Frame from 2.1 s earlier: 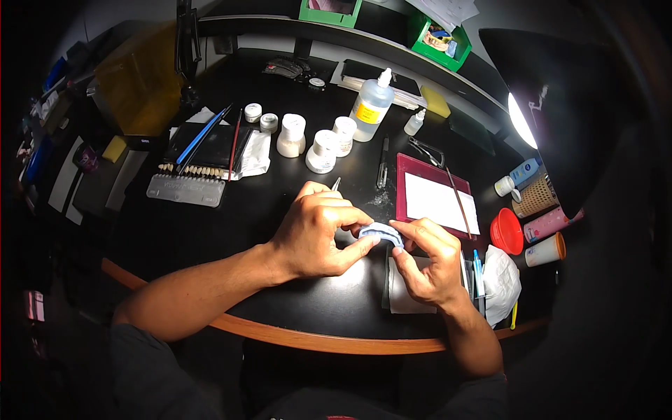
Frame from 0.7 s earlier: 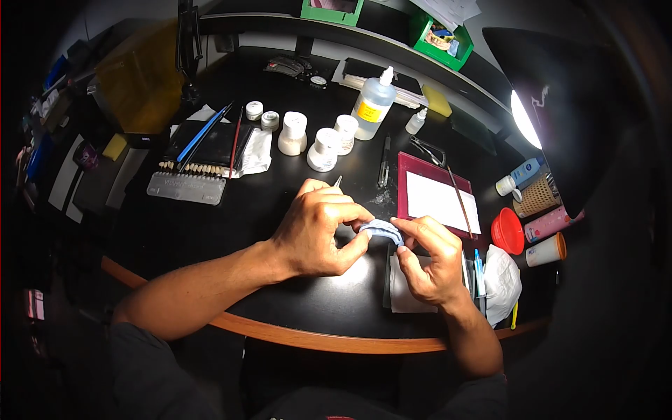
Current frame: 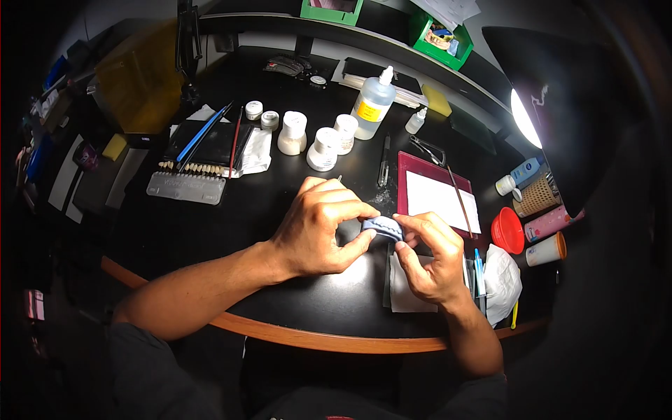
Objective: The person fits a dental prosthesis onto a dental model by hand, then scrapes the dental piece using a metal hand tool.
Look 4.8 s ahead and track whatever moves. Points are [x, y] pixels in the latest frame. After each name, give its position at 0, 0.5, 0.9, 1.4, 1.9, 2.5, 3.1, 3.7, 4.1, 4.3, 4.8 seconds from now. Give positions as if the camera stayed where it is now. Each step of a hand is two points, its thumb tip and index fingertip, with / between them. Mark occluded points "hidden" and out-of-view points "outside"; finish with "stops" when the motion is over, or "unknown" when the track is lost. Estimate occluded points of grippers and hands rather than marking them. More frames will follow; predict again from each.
left hand: [365, 237]/[371, 219] [373, 245]/[377, 224] [375, 250]/[383, 224] [373, 242]/[382, 214] [372, 240]/[381, 212] [370, 241]/[379, 218] [370, 238]/[367, 219] [371, 238]/[369, 219] [369, 237]/[368, 219] [370, 237]/[373, 217] [371, 244]/[373, 224]

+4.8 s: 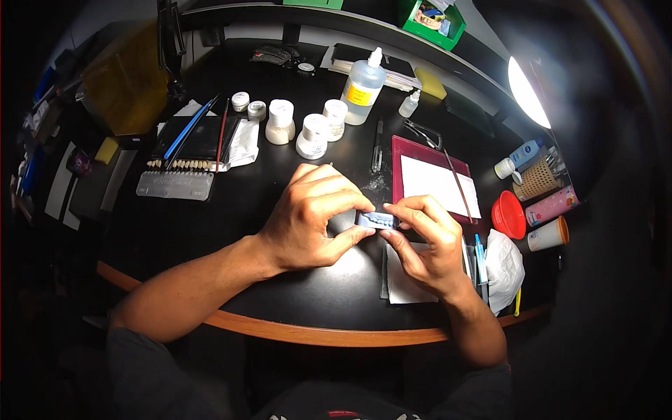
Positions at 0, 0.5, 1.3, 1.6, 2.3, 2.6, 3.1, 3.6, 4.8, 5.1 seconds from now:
left hand: [365, 234]/[366, 212] [368, 238]/[368, 216] [368, 241]/[367, 218] [365, 243]/[364, 223] [376, 237]/[381, 217] [362, 233]/[371, 215] [361, 237]/[370, 219] [357, 239]/[370, 221] [362, 235]/[374, 220] [362, 234]/[373, 217]
right hand: [382, 232]/[386, 207] [378, 237]/[381, 215] [382, 241]/[381, 218] [383, 242]/[381, 219] [390, 238]/[394, 214] [382, 242]/[389, 214] [379, 246]/[387, 218] [379, 248]/[388, 222] [379, 246]/[386, 222] [382, 243]/[390, 216]

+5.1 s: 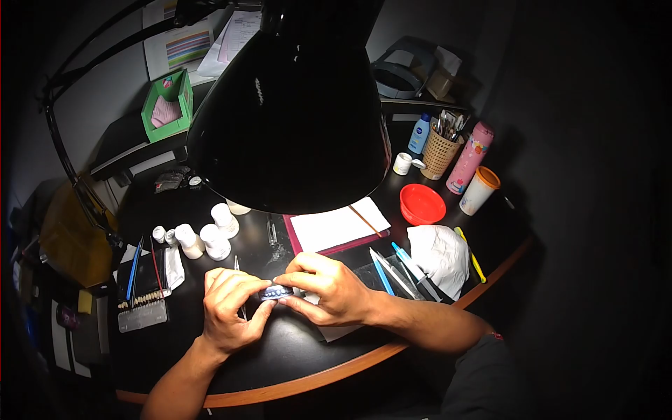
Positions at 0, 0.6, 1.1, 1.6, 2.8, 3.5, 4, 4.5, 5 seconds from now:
blue dental model: [275, 292] [273, 292] [273, 296] [276, 297] [275, 291] [271, 294] [271, 289] [273, 295] [259, 295]
left hand: [270, 301]/[266, 287] [268, 300]/[263, 286] [270, 306]/[269, 289] [269, 306]/[268, 291] [266, 300]/[260, 286] [270, 305]/[261, 288] [266, 300]/[261, 284] [261, 302]/[265, 287] [245, 303]/[242, 281]
right hand: [286, 301]/[278, 281] [287, 301]/[281, 281] [285, 306]/[285, 289] [284, 308]/[287, 291] [285, 299]/[278, 278] [285, 300]/[279, 280] [286, 295]/[281, 274] [286, 305]/[292, 290] [277, 306]/[287, 292]

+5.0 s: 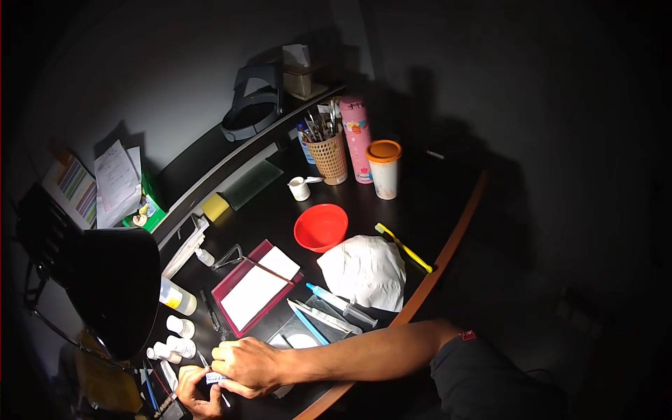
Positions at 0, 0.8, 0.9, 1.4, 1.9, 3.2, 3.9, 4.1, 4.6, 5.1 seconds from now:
blue dental model: [215, 378] [213, 375] [214, 375] [215, 371] [221, 377] [221, 373] [219, 371] [222, 373] [220, 374] [184, 367]
left hand: [215, 384]/[205, 369] [219, 385]/[205, 373] [219, 384]/[206, 373] [220, 380]/[204, 372] [225, 386]/[208, 378] [225, 383]/[211, 375] [225, 382]/[211, 374] [229, 384]/[216, 375] [223, 384]/[210, 377] [180, 377]/[181, 373]
right hand: [224, 384]/[227, 371] [226, 374]/[216, 362] [226, 372]/[215, 360] [228, 373]/[218, 365] [233, 376]/[217, 367] [231, 373]/[218, 365] [229, 372]/[211, 363] [227, 377]/[203, 366] [231, 373]/[215, 364] [228, 355]/[217, 353]

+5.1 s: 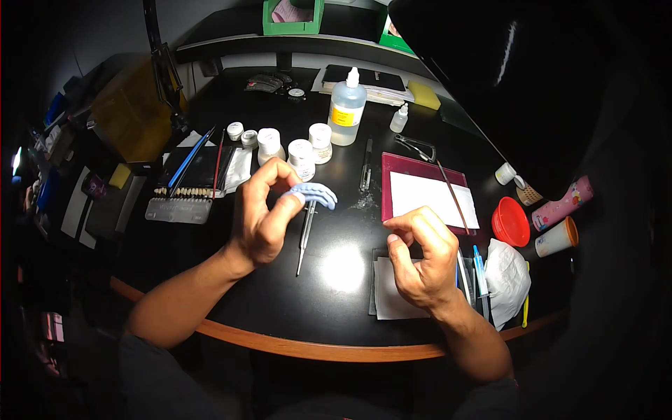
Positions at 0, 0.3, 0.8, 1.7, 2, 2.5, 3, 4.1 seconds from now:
blue dental model: [314, 194] [315, 211] [331, 245] [333, 247] [333, 248] [349, 236] [350, 237] [345, 228]
flat metal scraping tool: [463, 275] [463, 275] [463, 275] [469, 287] [475, 286] [480, 275] [475, 267] [414, 225]
left hand: [295, 200]/[296, 195] [297, 210]/[301, 204] [321, 252]/[313, 234] [322, 254]/[319, 239] [323, 255]/[320, 240] [336, 248]/[338, 233] [337, 250]/[340, 235] [337, 243]/[334, 226]
right hand: [394, 238]/[388, 226] [422, 220]/[417, 212] [481, 242]/[482, 241] [471, 264]/[471, 261] [466, 267]/[472, 259] [471, 244]/[477, 241] [471, 234]/[476, 228] [421, 211]/[415, 207]

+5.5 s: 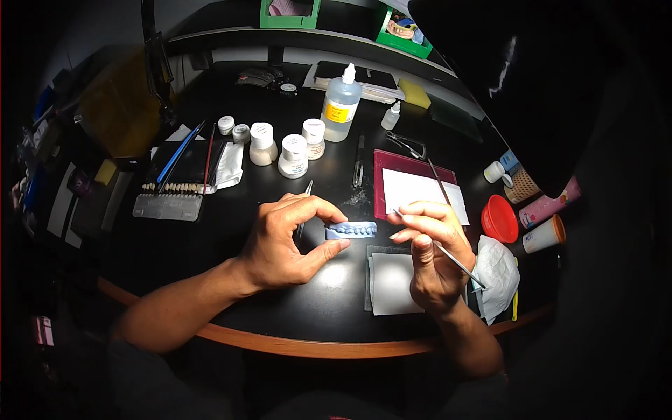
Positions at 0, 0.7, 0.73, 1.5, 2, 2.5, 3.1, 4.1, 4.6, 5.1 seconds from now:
blue dental model: [351, 230] [349, 243] [350, 243] [327, 193] hidden hidden hidden hidden hidden hidden
flat metal scraping tool: [441, 249] [414, 275] [414, 276] [417, 267] [361, 309] [345, 323] [349, 326] [348, 320] [375, 300] [428, 253]
left hand: [340, 243]/[338, 224] [339, 258]/[342, 240] [339, 257]/[342, 241] [316, 202]/[314, 184] outside outside [398, 20]/[402, 14] [412, 30]/[415, 18] [404, 44]/[398, 31] [337, 224]/[347, 191]
right hand: [399, 235]/[402, 218] [370, 262]/[377, 258] [369, 261]/[377, 258] [381, 244]/[389, 242] [338, 298]/[359, 285] [342, 285]/[351, 287] [342, 290]/[353, 291] [332, 295]/[342, 284] [364, 267]/[373, 264] [397, 229]/[406, 217]

